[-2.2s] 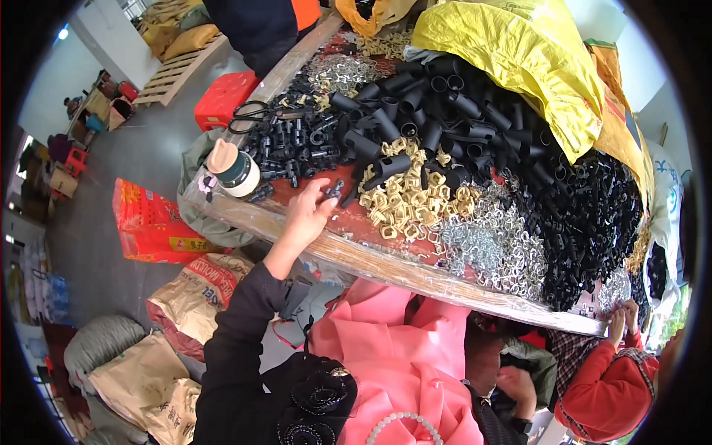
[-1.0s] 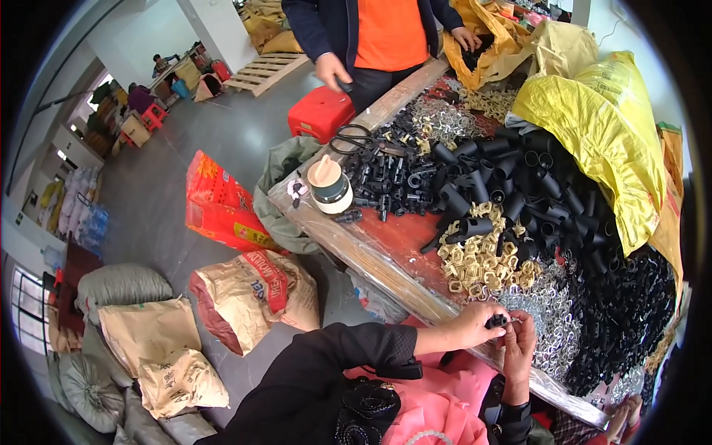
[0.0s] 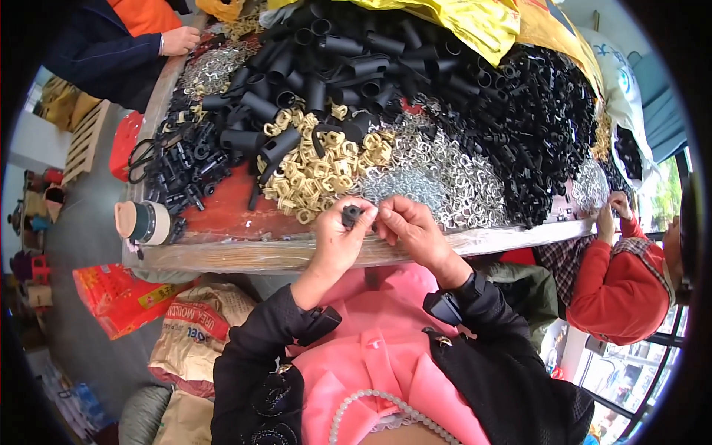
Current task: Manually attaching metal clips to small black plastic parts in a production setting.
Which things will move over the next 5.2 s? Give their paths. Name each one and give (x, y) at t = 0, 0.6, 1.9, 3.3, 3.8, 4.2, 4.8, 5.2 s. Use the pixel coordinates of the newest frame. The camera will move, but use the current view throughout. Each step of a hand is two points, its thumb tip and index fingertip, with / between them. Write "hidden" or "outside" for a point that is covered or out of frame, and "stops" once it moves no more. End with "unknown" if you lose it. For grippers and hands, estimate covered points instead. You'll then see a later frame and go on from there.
small black plastic core: (350, 216) (349, 201) (356, 231) (358, 251) (362, 237) (376, 224) (382, 242) (382, 281)
left hand: (375, 210)/(373, 211) (374, 198)/(372, 199) (381, 232)/(377, 235) (386, 257)/(369, 262) (385, 251)/(378, 237) (370, 226)/(379, 220) (371, 236)/(384, 233) (387, 284)/(400, 278)
right hand: (383, 212)/(380, 220) (393, 207)/(392, 208) (386, 238)/(384, 240) (388, 257)/(390, 260) (400, 249)/(400, 254) (404, 240)/(405, 234) (391, 252)/(387, 239) (391, 298)/(391, 296)

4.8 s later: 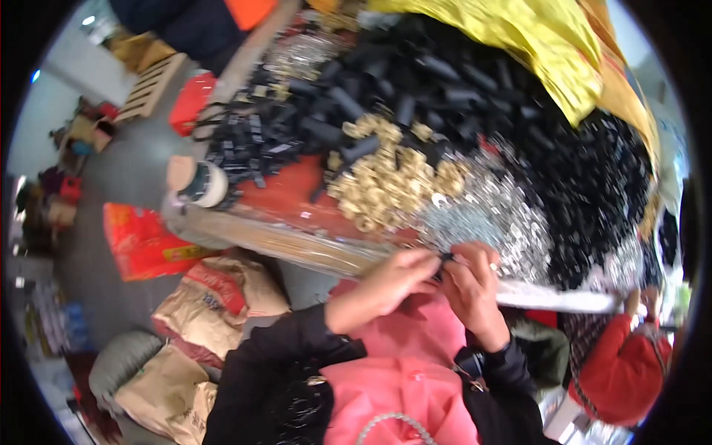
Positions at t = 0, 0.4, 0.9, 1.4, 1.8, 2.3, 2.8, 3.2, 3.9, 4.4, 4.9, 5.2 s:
small black plastic core: (443, 265) (436, 301) (443, 298) (445, 258) (471, 243) (475, 260) (465, 252) (466, 254) (467, 263) (467, 264) (456, 252) (453, 248)
silver metal clip: hidden hidden hidden hidden (507, 248) (477, 268) (475, 262) (473, 259) (467, 268) hidden hidden hidden
left hand: (435, 256)/(445, 256) (439, 305)/(450, 303) (438, 297)/(447, 297) (438, 257)/(447, 260) (461, 244)/(470, 244) (463, 259)/(476, 254) (453, 257)/(462, 248) (457, 262)/(463, 250) (456, 262)/(464, 262) (459, 267)/(466, 266) (449, 259)/(455, 250) (445, 256)/(451, 249)
right hand: (449, 276)/(451, 263) (439, 319)/(442, 317) (448, 309)/(454, 305) (533, 246)/(535, 251) (513, 247)/(505, 264) (479, 273)/(477, 289) (478, 266)/(478, 270) (480, 262)/(476, 264) (477, 271)/(482, 268) (472, 282)/(475, 271) (516, 200)/(519, 188) (515, 195)/(517, 178)

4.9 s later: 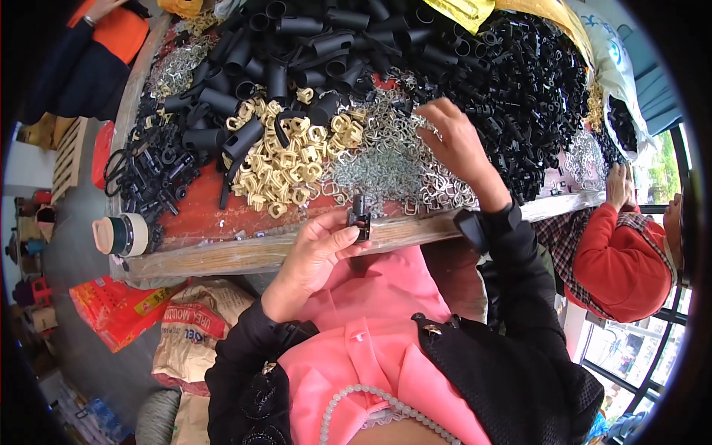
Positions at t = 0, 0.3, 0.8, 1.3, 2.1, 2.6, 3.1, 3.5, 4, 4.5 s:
small black plastic core: (359, 218) (355, 215) (339, 215) (351, 234) (365, 267) (336, 209) (342, 209) (355, 210) (358, 215) (365, 215)
beige plastic ring clip: hidden hidden (354, 137) (368, 232) (371, 262) (336, 217) (343, 217) (357, 219) stops
small black plastic button: hidden hidden hidden hidden hidden hidden (450, 134) (390, 214) (364, 229) (368, 227)
left hand: (351, 230)/(359, 216) (347, 228)/(355, 216) (331, 226)/(340, 216) (332, 234)/(347, 230) (352, 255)/(367, 259) (329, 219)/(339, 212) (333, 220)/(342, 211) (346, 223)/(353, 211) (352, 231)/(356, 216) (353, 230)/(361, 220)
right hand: (421, 134)/(419, 119) (422, 127)/(418, 108) (360, 147)/(352, 126) (373, 248)/(366, 217) (376, 281)/(358, 255) (455, 166)/(457, 155) (451, 141)/(454, 143) (398, 211)/(400, 221) (371, 232)/(376, 246) (367, 234)/(379, 227)

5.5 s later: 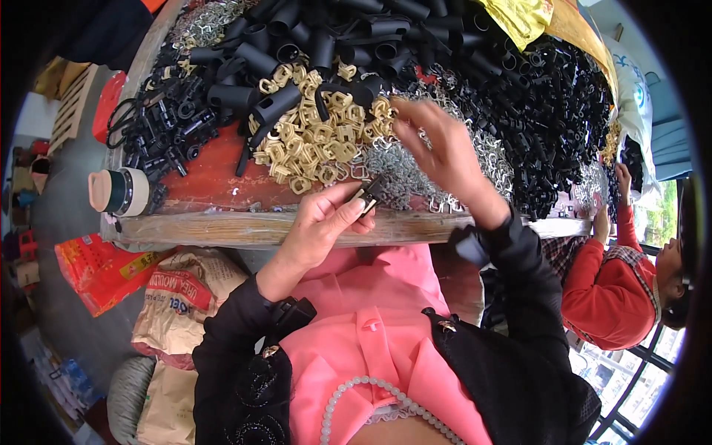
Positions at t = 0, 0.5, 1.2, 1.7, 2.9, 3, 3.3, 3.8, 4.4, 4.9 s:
small black plastic core: (368, 195) (318, 182) (361, 228) (367, 246) (410, 267) (409, 261) (413, 254) (422, 248) (440, 234) (440, 238)
beige plastic ring clip: (366, 204) (315, 189) (363, 230) (366, 242) (408, 267) (407, 261) (412, 254) (422, 246) (442, 235) (442, 238)
black plastic tube sleeve: hidden (382, 85) (418, 230) (415, 252) (435, 278) (435, 274) (437, 271) (449, 269) (463, 256) (462, 257)
left hand: (360, 203)/(373, 194) (305, 190)/(316, 170) (355, 235)/(364, 209) (374, 256)/(379, 235) (416, 285)/(422, 232) (415, 280)/(417, 230) (417, 273)/(415, 225) (425, 269)/(424, 214) (442, 256)/(441, 203) (439, 255)/(434, 209)
right hand: (394, 137)/(395, 106) (369, 103)/(368, 68) (413, 253)/(414, 210) (404, 273)/(404, 239) (442, 322)/(397, 245) (449, 316)/(401, 238) (449, 316)/(406, 228) (469, 315)/(428, 210) (484, 296)/(440, 204) (482, 284)/(440, 213)

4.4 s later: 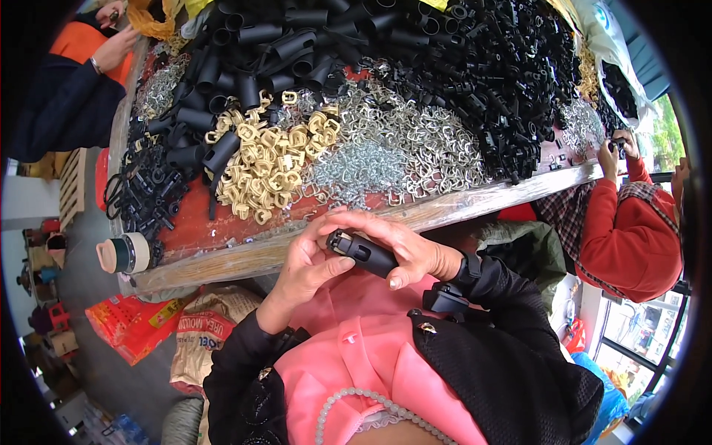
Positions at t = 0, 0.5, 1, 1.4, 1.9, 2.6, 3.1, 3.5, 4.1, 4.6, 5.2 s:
black plastic tube sleeve: (374, 257) (374, 258) (347, 294) (343, 313) (348, 312) (505, 293) hidden hidden hidden hidden hidden
small black plastic core: hidden hidden hidden hidden hidden hidden (179, 230) (181, 230) (251, 255) (276, 251) (284, 249)
left hand: (354, 261)/(347, 209) (351, 260)/(347, 215) (321, 227)/(345, 190) (334, 270)/(355, 219) (334, 275)/(351, 226) (171, 231)/(158, 221) (186, 234)/(176, 230) (189, 233)/(182, 231) (230, 260)/(241, 237) (262, 253)/(275, 237) (281, 254)/(294, 236)
right hand: (394, 297)/(334, 213) (386, 285)/(336, 221) (355, 313)/(323, 277) (345, 326)/(327, 299) (348, 327)/(321, 296) (501, 292)/(507, 281) (373, 247)/(366, 235) (330, 215)/(329, 211) (359, 212)/(355, 210) (359, 210)/(359, 206) (357, 201)/(356, 196)

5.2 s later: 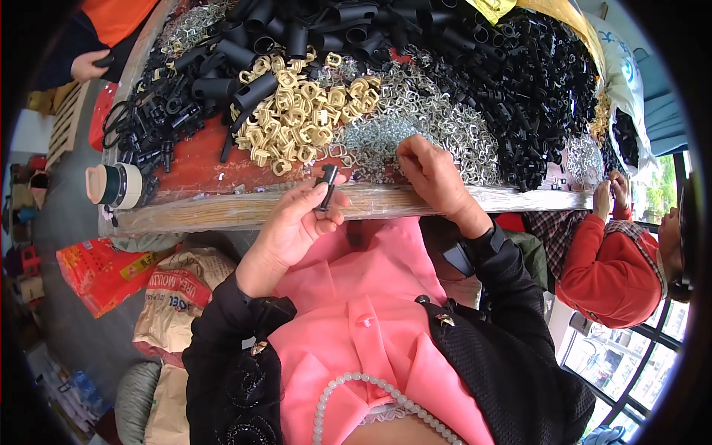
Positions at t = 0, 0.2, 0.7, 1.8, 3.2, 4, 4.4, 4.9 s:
small black plastic core: (325, 187) (347, 179) (363, 186) (384, 179) (398, 191) (400, 182) (395, 179) (390, 180)
silver metal clip: hidden hidden hidden hidden hidden (478, 139) (476, 136) (409, 174)
left hand: (324, 190)/(337, 176) (354, 191)/(362, 175) (384, 185)/(379, 181) (376, 175)/(391, 168) (384, 195)/(398, 189) (386, 188)/(399, 182) (379, 187)/(393, 180) (374, 191)/(391, 175)
right hand: (405, 158)/(405, 153) (401, 163)/(398, 159) (397, 174)/(389, 165) (403, 197)/(406, 188) (476, 166)/(483, 159) (483, 143)/(477, 141) (481, 148)/(476, 138) (414, 185)/(409, 164)

